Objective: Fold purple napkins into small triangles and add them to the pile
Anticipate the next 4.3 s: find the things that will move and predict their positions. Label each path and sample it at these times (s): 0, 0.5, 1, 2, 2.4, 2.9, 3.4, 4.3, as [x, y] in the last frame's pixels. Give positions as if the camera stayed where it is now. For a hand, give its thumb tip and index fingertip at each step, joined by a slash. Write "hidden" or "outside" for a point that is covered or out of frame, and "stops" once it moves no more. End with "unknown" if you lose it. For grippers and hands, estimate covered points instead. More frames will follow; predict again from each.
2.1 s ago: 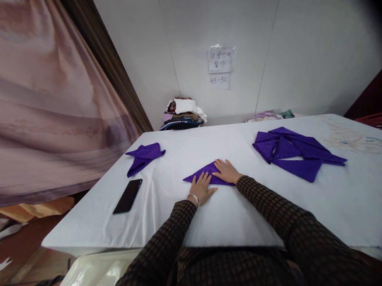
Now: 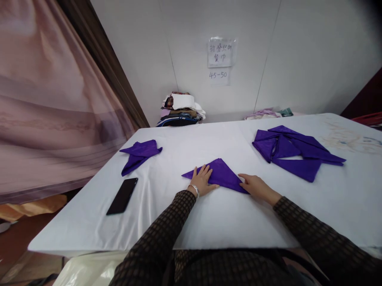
purple napkin: [218, 174] [223, 176] [222, 175] [216, 176] [213, 179] [212, 179] [213, 178] [213, 176]
left hand: [219, 185]/[214, 170] [226, 195]/[227, 185] [221, 188]/[225, 186] [218, 190]/[210, 178] [202, 173]/[195, 171] [199, 171]/[194, 167] [197, 171]/[192, 164] [198, 168]/[195, 162]
right hand: [241, 183]/[237, 176] [241, 195]/[237, 185] [244, 189]/[236, 174] [223, 180]/[222, 181] [215, 177]/[213, 176] [213, 176]/[210, 174] [222, 175]/[223, 168] [229, 172]/[227, 167]

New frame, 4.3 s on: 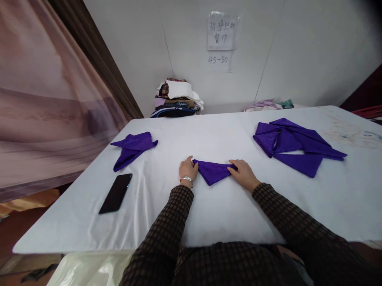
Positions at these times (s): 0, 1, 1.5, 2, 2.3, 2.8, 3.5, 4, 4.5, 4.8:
purple napkin: [212, 171] [212, 171] [212, 171] [212, 172] [213, 172] [212, 172] [217, 166] stops
left hand: [196, 163]/[193, 157] [196, 162]/[194, 157] [197, 162]/[195, 159] [197, 162]/[195, 157] [197, 163]/[201, 163] [196, 168]/[202, 163] [200, 166]/[201, 167] [201, 167]/[199, 168] stops
right hand: [229, 168]/[227, 162] [236, 169]/[235, 170] [235, 168]/[235, 172] [235, 169]/[237, 171] [239, 170]/[233, 171] [236, 177]/[231, 173] [239, 169]/[237, 168] [245, 174]/[238, 173] [232, 174]/[224, 166] [239, 177]/[234, 167]

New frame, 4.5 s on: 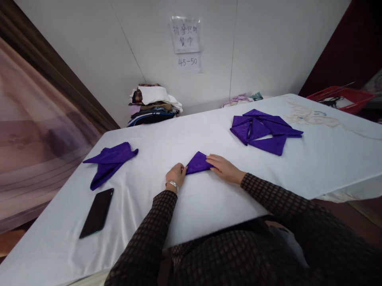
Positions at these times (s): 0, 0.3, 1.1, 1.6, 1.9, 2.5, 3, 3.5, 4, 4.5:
left hand: [186, 167]/[184, 170] [187, 167]/[185, 170] [187, 168]/[185, 171] [187, 168]/[185, 171] [187, 168]/[185, 171] [172, 175]/[173, 176] [201, 169]/[195, 160] [201, 170]/[194, 160] stops
right hand: [214, 167]/[206, 161] [222, 169]/[215, 161] [225, 164]/[226, 166] [197, 172]/[195, 159] [192, 171]/[193, 158] [193, 173]/[193, 158] [194, 172]/[193, 158] [201, 173]/[199, 157] [214, 167]/[215, 152] [197, 172]/[196, 159]

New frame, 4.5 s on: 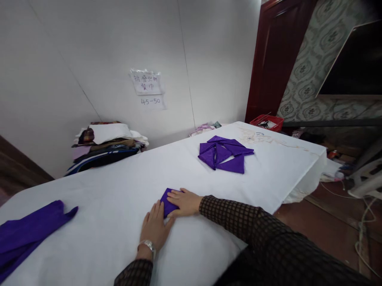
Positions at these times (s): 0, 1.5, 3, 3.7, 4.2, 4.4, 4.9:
purple napkin: [170, 203] [173, 200] [174, 200] [179, 202] [173, 206] stops
right hand: [167, 219]/[166, 200] [181, 209]/[180, 191] [168, 198]/[172, 190] [178, 197]/[181, 193] [171, 219]/[168, 201] stops

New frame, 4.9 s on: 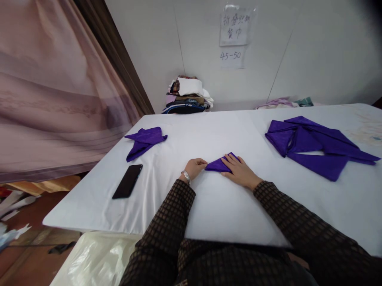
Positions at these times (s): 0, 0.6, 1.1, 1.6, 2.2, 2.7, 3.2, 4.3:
purple napkin: [224, 164] [225, 164] [229, 164] [230, 164] [235, 172] stops
left hand: [206, 165]/[208, 165] [215, 167]/[215, 157] [225, 175]/[220, 161] [223, 174]/[220, 162] [222, 173]/[224, 167] [221, 166]/[222, 166] [218, 164]/[214, 162] [219, 152]/[216, 152]
right hand: [222, 173]/[221, 159] [222, 174]/[220, 161] [233, 174]/[231, 161] [234, 160]/[233, 155] [236, 166]/[235, 158] [237, 162]/[233, 156] [239, 163]/[235, 154] [243, 159]/[241, 152]

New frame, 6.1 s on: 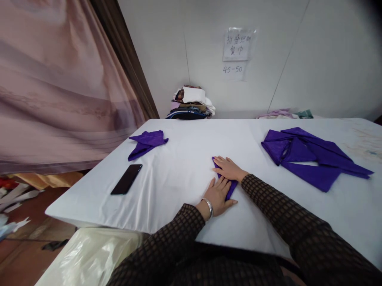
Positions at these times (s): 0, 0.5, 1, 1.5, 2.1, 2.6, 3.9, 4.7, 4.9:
purple napkin: [225, 177] [222, 175] [216, 176] [215, 176] [216, 177] [215, 177] [219, 173] stops
left hand: [237, 202]/[233, 182] [219, 197]/[225, 183] [205, 190]/[202, 182] [202, 191]/[198, 187] [202, 190]/[202, 193] [204, 189]/[203, 192] [221, 193]/[217, 178] [222, 193]/[215, 178] [216, 189]/[214, 178]
right hand: [213, 170]/[211, 161] [222, 165]/[218, 160] [221, 176]/[218, 167] [220, 179]/[218, 170] [220, 179]/[219, 170] [216, 184]/[213, 174] [214, 187]/[211, 175] [215, 169]/[214, 162] [216, 168]/[214, 163]

